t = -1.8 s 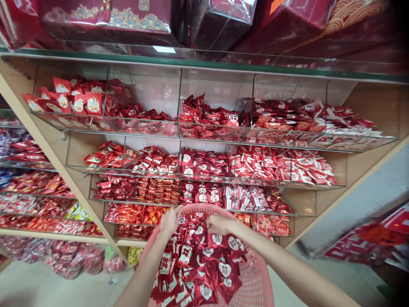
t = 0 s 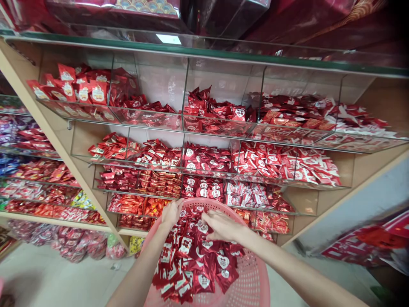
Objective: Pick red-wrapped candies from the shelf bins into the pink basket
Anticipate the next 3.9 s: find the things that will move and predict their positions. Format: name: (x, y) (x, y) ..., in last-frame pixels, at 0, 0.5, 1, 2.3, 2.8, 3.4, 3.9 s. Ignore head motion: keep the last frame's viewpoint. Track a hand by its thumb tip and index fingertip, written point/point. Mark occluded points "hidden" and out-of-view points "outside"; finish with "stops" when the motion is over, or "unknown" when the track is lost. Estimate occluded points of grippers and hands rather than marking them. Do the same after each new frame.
dark red candy with white emblem: hidden hidden (205, 168) (210, 197) (216, 217) (234, 232) (231, 238)
right hand: (209, 239)/(206, 227) (206, 244)/(203, 230) (208, 171)/(209, 171) (218, 193)/(217, 195) (222, 212)/(222, 214) (244, 243)/(244, 244) (241, 235)/(240, 235)

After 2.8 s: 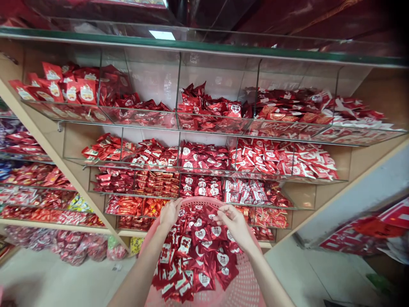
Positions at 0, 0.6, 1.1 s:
dark red candy with white emblem: (215, 217) (233, 231) (230, 236)
right hand: (220, 211)/(220, 213) (243, 241)/(244, 242) (240, 233)/(240, 233)

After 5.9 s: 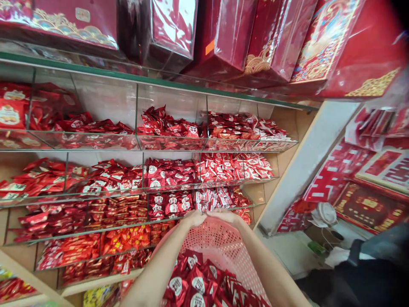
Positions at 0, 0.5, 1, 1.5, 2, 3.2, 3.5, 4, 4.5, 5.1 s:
pink plastic basket: (208, 266) (233, 258) (222, 243) (215, 238) (213, 242) (217, 263) (217, 262) (214, 258) (208, 248) (209, 244)
red and white candy packet: hidden hidden hidden hidden (211, 176) (211, 224) (206, 234) (200, 240) (205, 240) (205, 240)
left hand: (211, 211)/(203, 220) (217, 208)/(209, 220) (212, 210)/(204, 215) (210, 211)/(203, 219) (202, 208)/(196, 216) stops
right hand: (210, 215)/(209, 220) (218, 200)/(215, 207) (216, 203)/(213, 207) (213, 209)/(213, 212) (205, 181)/(205, 179) (213, 219)/(215, 216) (211, 234)/(210, 232) (207, 240)/(205, 238) (211, 219)/(210, 221) (212, 169)/(214, 173)

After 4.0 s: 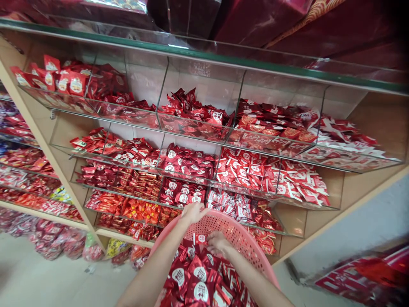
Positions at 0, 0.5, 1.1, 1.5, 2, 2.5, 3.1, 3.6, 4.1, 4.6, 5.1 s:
pink plastic basket: (210, 266) (206, 252) (209, 248) (211, 250) (209, 250) (206, 255) (210, 269) (209, 266) (209, 264) (211, 254) (209, 252)
red and white candy packet: hidden hidden (233, 163) (233, 165) (239, 169) (207, 232) (216, 243) (201, 237) (202, 243) stops
right hand: (210, 244)/(207, 240) (217, 223)/(216, 224) (233, 167)/(234, 172) (233, 169)/(234, 173) (238, 169)/(238, 173) (228, 250)/(219, 241) (220, 238)/(220, 237) (203, 232)/(205, 229) (210, 224)/(209, 230) (240, 170)/(239, 173) (223, 173)/(221, 172)

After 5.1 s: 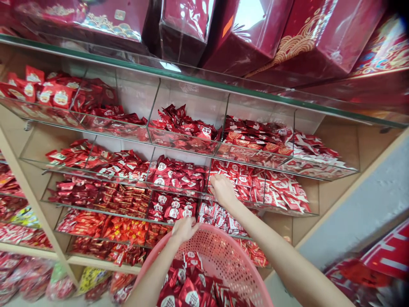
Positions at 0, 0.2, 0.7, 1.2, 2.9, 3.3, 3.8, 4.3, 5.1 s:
pink plastic basket: (202, 273) (202, 272) (202, 275) (203, 273) (201, 279) (202, 275) (202, 273) (202, 275) (202, 285)
red and white candy packet: hidden hidden (217, 182) (227, 179) (210, 267) stops
red and white candy packet: hidden hidden hidden hidden hidden hidden (245, 189) (245, 186) (204, 252)
right hand: (214, 185)/(212, 184) (215, 184)/(213, 184) (217, 183)/(216, 185) (227, 176)/(229, 178) unknown

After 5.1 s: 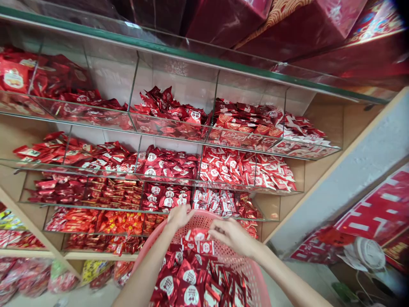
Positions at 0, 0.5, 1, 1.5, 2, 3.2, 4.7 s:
pink plastic basket: (199, 264) (200, 266) (197, 268) (198, 267) (200, 260) (202, 268) (199, 255)

